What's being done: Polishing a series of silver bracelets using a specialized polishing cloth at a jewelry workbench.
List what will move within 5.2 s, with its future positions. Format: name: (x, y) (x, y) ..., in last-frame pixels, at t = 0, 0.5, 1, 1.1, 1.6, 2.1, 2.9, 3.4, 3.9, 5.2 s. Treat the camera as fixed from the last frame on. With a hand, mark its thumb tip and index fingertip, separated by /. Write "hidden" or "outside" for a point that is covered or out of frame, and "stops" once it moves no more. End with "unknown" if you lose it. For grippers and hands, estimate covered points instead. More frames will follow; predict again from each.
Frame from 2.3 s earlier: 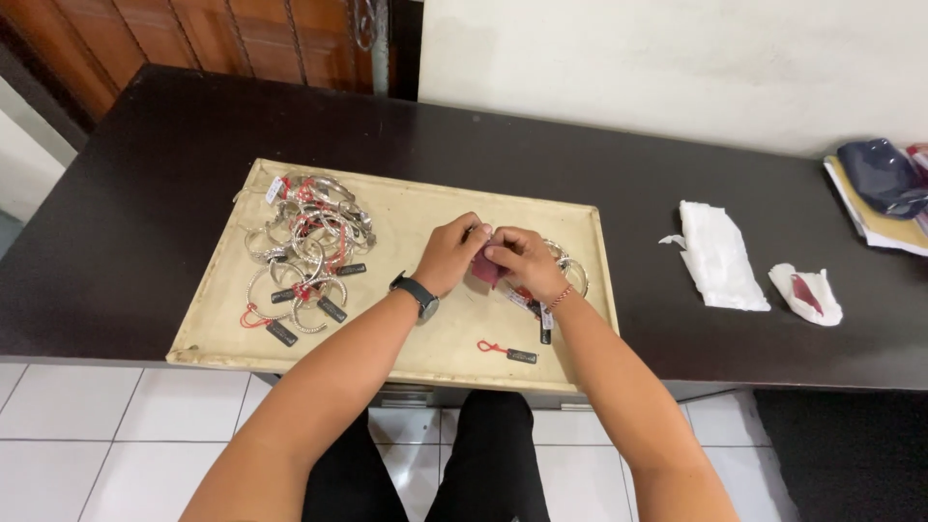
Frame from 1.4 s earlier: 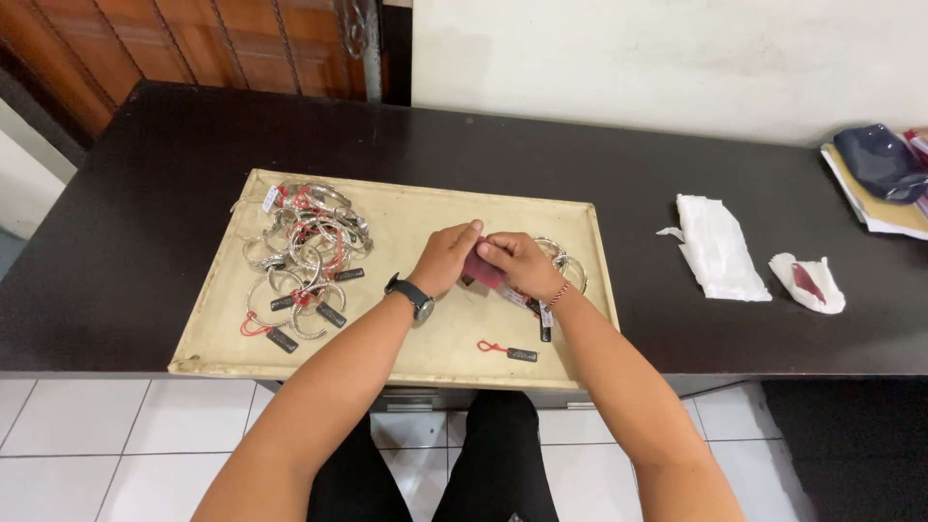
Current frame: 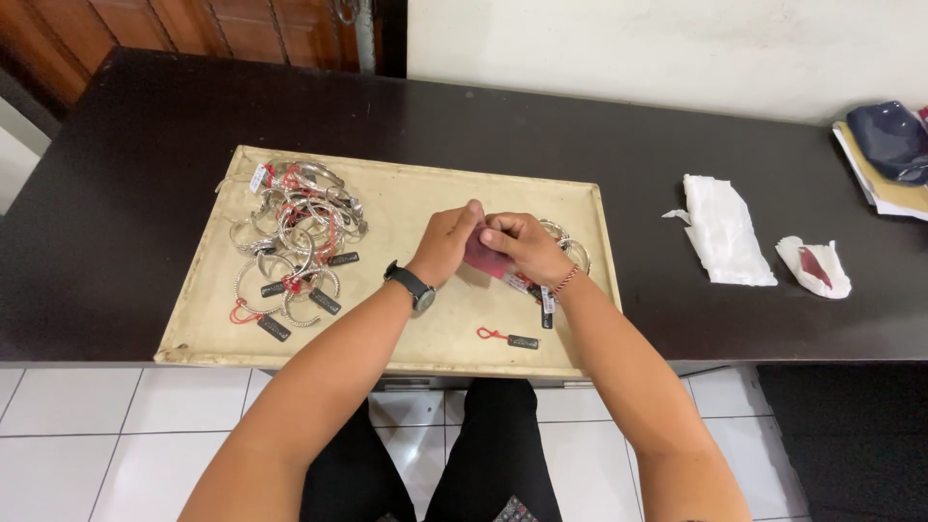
maroon polishing cloth: (486, 254) (490, 253) (499, 229) (492, 234) (483, 232) (483, 231) (484, 231) (481, 233) (484, 235) (491, 224)
silver cuff bracelet with tag: hidden (473, 235) (484, 234) (480, 230) (473, 224) (472, 215) (468, 218) (473, 217) (484, 212) (483, 203)
left hand: (474, 197)/(478, 238) (465, 188)/(475, 232) (481, 197)/(478, 232) (474, 193)/(474, 227) (473, 193)/(467, 228) (464, 186)/(469, 211) (459, 185)/(466, 207) (468, 195)/(472, 215) (481, 199)/(485, 220) (485, 199)/(489, 191)
right hand: (480, 239)/(495, 252) (482, 238)/(491, 249) (492, 217)/(496, 207) (491, 220)/(494, 210) (481, 228)/(481, 212) (484, 217)/(484, 237) (484, 220)/(480, 238) (480, 222)/(482, 238) (482, 221)/(486, 239) (492, 211)/(497, 225)

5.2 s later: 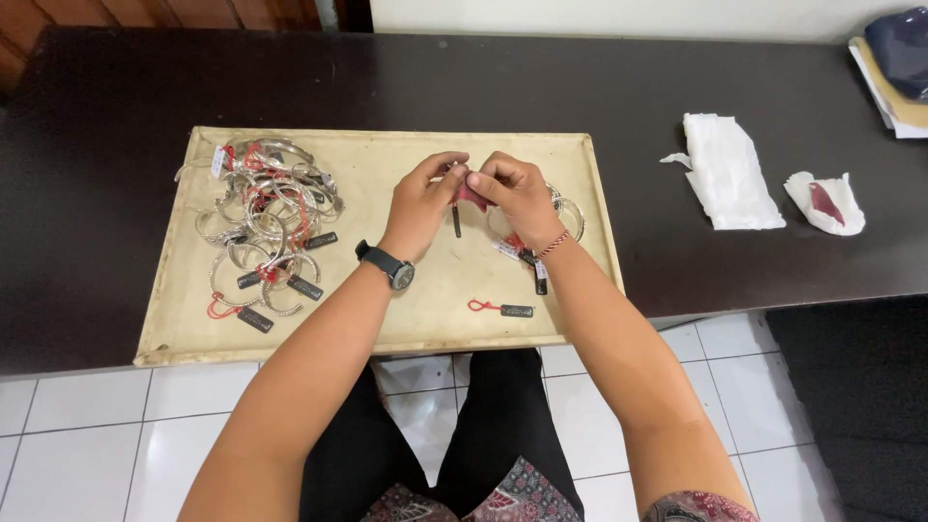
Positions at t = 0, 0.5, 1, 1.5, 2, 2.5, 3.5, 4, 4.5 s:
maroon polishing cloth: (470, 193) (469, 190) (475, 189) (482, 192) (479, 197) (484, 199) (494, 184) (496, 187) (471, 197)
right hand: (469, 178)/(476, 193) (466, 179)/(472, 187) (473, 180)/(481, 184) (475, 178)/(479, 187) (473, 179)/(485, 190) (471, 176)/(489, 197) (489, 158)/(487, 179) (491, 161)/(490, 180) (467, 180)/(472, 192)

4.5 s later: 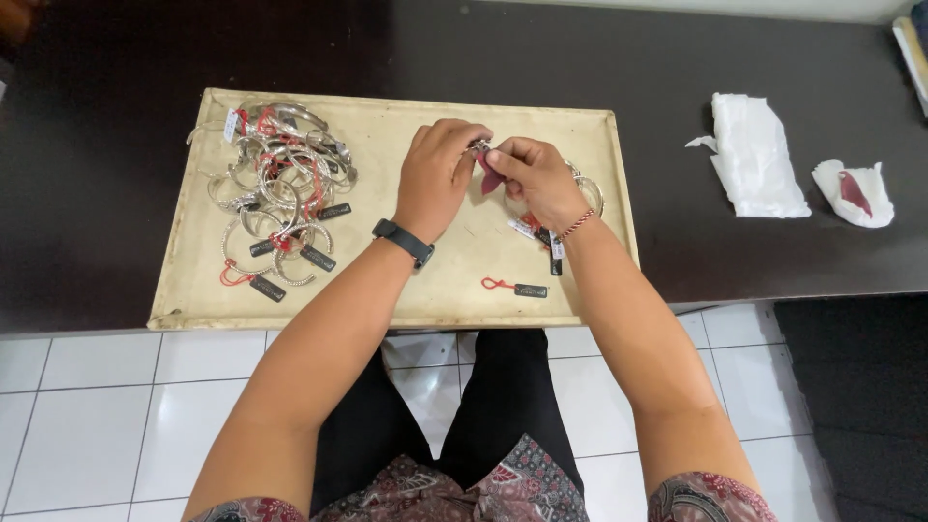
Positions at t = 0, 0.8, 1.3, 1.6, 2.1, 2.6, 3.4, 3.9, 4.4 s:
left hand: (470, 150)/(489, 134) (466, 144)/(474, 131) (471, 155)/(485, 139) (463, 148)/(479, 129) (466, 144)/(476, 126) (472, 150)/(487, 134) (470, 141)/(473, 122) (475, 156)/(482, 139) (476, 153)/(479, 135)
right hand: (487, 155)/(491, 167) (502, 144)/(498, 141) (489, 148)/(486, 158) (493, 151)/(497, 179) (492, 145)/(493, 168) (487, 154)/(489, 167) (497, 148)/(500, 156) stops

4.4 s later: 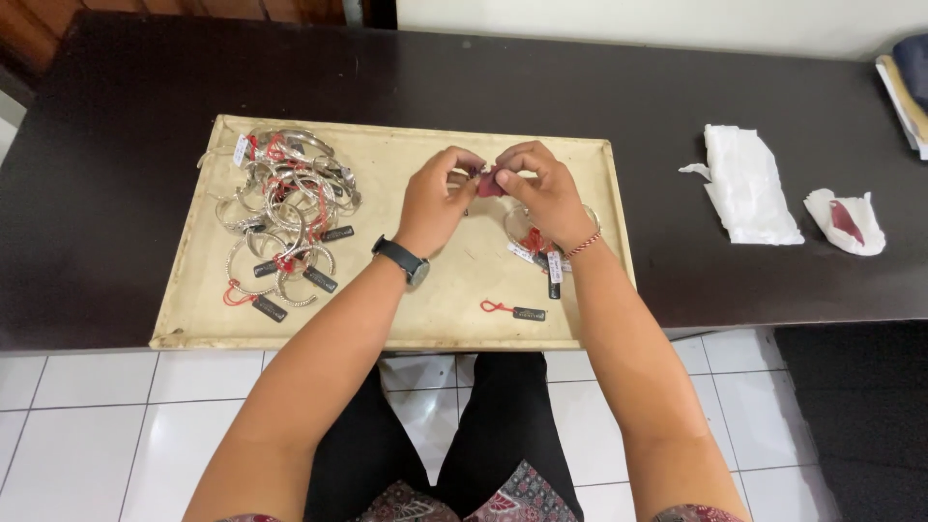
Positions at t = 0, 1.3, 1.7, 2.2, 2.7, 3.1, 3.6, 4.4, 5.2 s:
maroon polishing cloth: (490, 184) (514, 160) (512, 166) (507, 174) (514, 168) (511, 169) (506, 170) (495, 189) (504, 172)
silver cuff bracelet with tag: (480, 171) (468, 149) (521, 179) (504, 186) (501, 186) (499, 186) (496, 186) (503, 193) (508, 184)
left hand: (477, 178)/(481, 162) (467, 156)/(477, 148) (516, 197)/(514, 189) (508, 186)/(491, 167) (498, 180)/(486, 152) (500, 180)/(487, 155) (500, 181)/(481, 145) (512, 220)/(508, 166) (517, 215)/(505, 148)
right hand: (497, 174)/(500, 182) (521, 156)/(526, 151) (510, 169)/(516, 171) (517, 179)/(507, 175) (508, 174)/(517, 165) (506, 173)/(508, 171) (501, 181)/(516, 171) (483, 189)/(497, 186) (502, 173)/(518, 167)

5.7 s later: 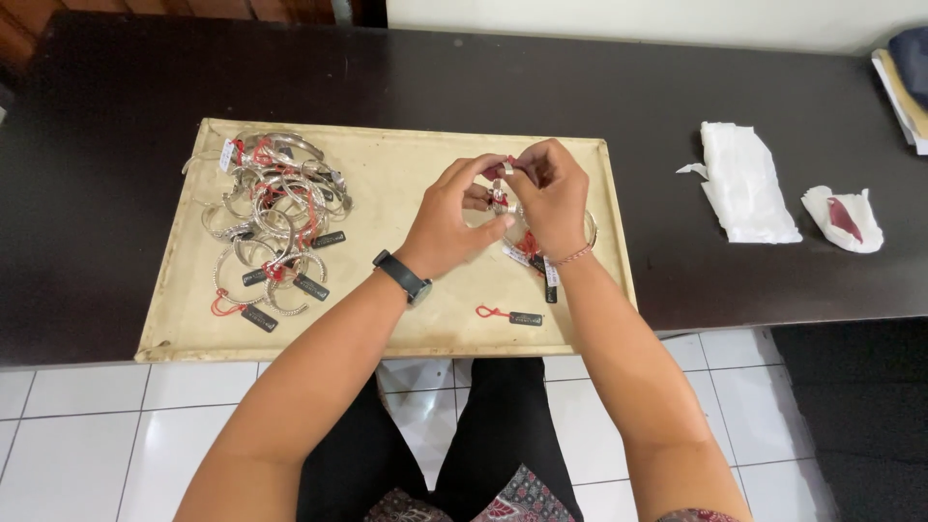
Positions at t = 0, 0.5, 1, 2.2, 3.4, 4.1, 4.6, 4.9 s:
maroon polishing cloth: (505, 170) (486, 191) (517, 169) (497, 179) (510, 171) (514, 171) (506, 169) (514, 170)
left hand: (513, 222)/(502, 157) (496, 215)/(498, 153) (504, 196)/(501, 166) (507, 217)/(499, 155) (510, 218)/(504, 154) (510, 221)/(501, 159) (510, 220)/(503, 159) (500, 188)/(509, 169)
right hand: (507, 170)/(520, 164) (476, 199)/(493, 196) (508, 164)/(519, 166) (499, 181)/(513, 179) (508, 172)/(520, 168) (511, 174)/(524, 172) (504, 171)/(518, 168) (508, 169)/(517, 165)

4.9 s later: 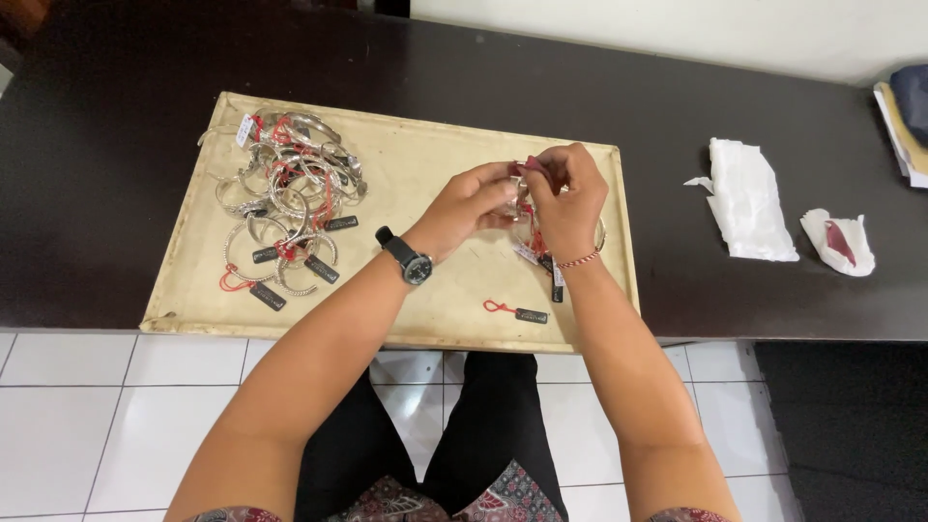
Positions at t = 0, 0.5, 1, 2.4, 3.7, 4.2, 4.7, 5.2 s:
maroon polishing cloth: (532, 168) (519, 174) (532, 165) (534, 188) (506, 197) (493, 182) (488, 194) (498, 198)
silver cuff bracelet with tag: (521, 193) (521, 189) (523, 191) (507, 175) (496, 172) (492, 158) (481, 162) (483, 163)
left hand: (519, 185)/(527, 168) (525, 216)/(527, 151) (518, 187)/(524, 165) (501, 164)/(513, 158) (489, 165)/(501, 158) (477, 161)/(499, 149) (474, 163)/(485, 150) (478, 158)/(484, 148)
right hand: (526, 167)/(536, 163) (513, 173)/(528, 172) (521, 169)/(538, 167) (530, 175)/(533, 179) (493, 195)/(510, 201) (479, 173)/(492, 183) (479, 187)/(488, 191) (481, 193)/(491, 188)

